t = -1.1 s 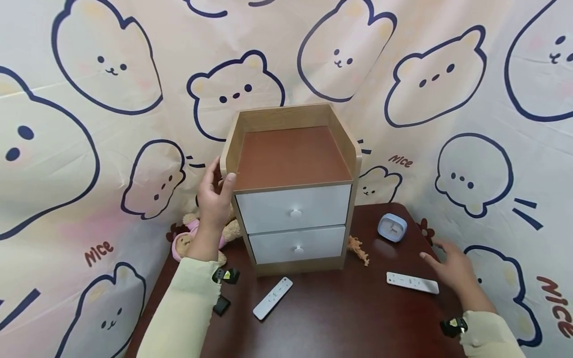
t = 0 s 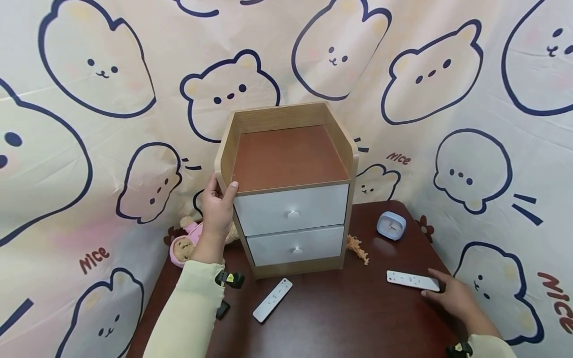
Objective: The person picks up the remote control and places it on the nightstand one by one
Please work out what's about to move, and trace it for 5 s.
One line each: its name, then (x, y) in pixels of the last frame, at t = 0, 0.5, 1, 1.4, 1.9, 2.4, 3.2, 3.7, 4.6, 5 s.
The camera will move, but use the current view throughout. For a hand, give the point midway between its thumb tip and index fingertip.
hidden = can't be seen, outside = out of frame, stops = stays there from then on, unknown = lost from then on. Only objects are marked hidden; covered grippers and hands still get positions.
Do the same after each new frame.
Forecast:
white remote control: (413, 281) (413, 280) (414, 280) (409, 274) (391, 252) (361, 222) (320, 160) (316, 148) (321, 157) (321, 157)
right hand: (419, 280) (420, 286) (421, 291) (416, 286) (399, 270) (370, 241) (318, 176) (314, 164) stops

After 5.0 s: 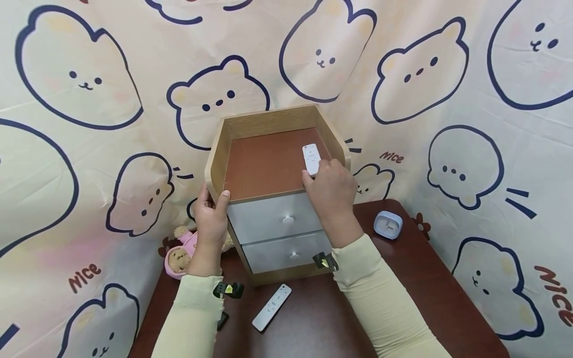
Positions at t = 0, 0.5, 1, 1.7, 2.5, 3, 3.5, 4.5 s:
left hand: (217, 181) (218, 182) (218, 181) (217, 182) (214, 184) (209, 236) (243, 294) (259, 319)
right hand: (307, 171) (305, 172) (323, 177) (331, 164) stops

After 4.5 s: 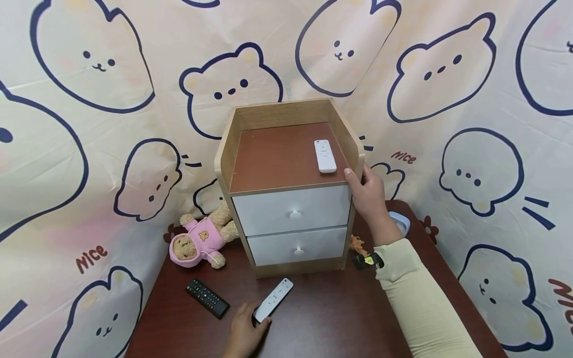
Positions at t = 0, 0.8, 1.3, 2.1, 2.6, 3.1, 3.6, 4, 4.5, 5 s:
white remote control: (273, 299) (273, 298) (273, 291) (282, 233) (289, 183) (288, 152) (290, 154) (296, 159) stops
left hand: (261, 312) (257, 309) (256, 300) (260, 250) (271, 203) (278, 167) (284, 165) (290, 165) (296, 166) (297, 167)

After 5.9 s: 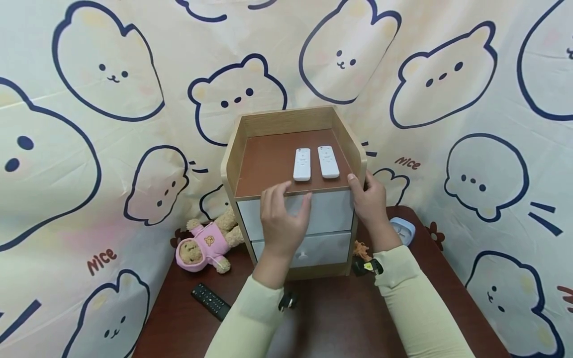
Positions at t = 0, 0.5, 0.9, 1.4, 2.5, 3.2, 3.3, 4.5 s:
black remote control: (213, 302) (213, 302) (212, 301) (211, 301) (213, 301) (230, 298) (230, 298) (217, 293)
left hand: (294, 189) (237, 240) (212, 281) (210, 304) (211, 308) (218, 311) (219, 311) (207, 303)

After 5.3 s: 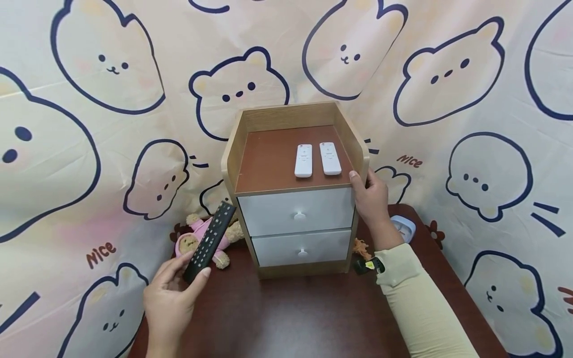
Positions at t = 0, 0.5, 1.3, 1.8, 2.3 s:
black remote control: (209, 242) (243, 188) (272, 152) (269, 152) (269, 156)
left hand: (196, 258) (229, 205) (264, 165) stops

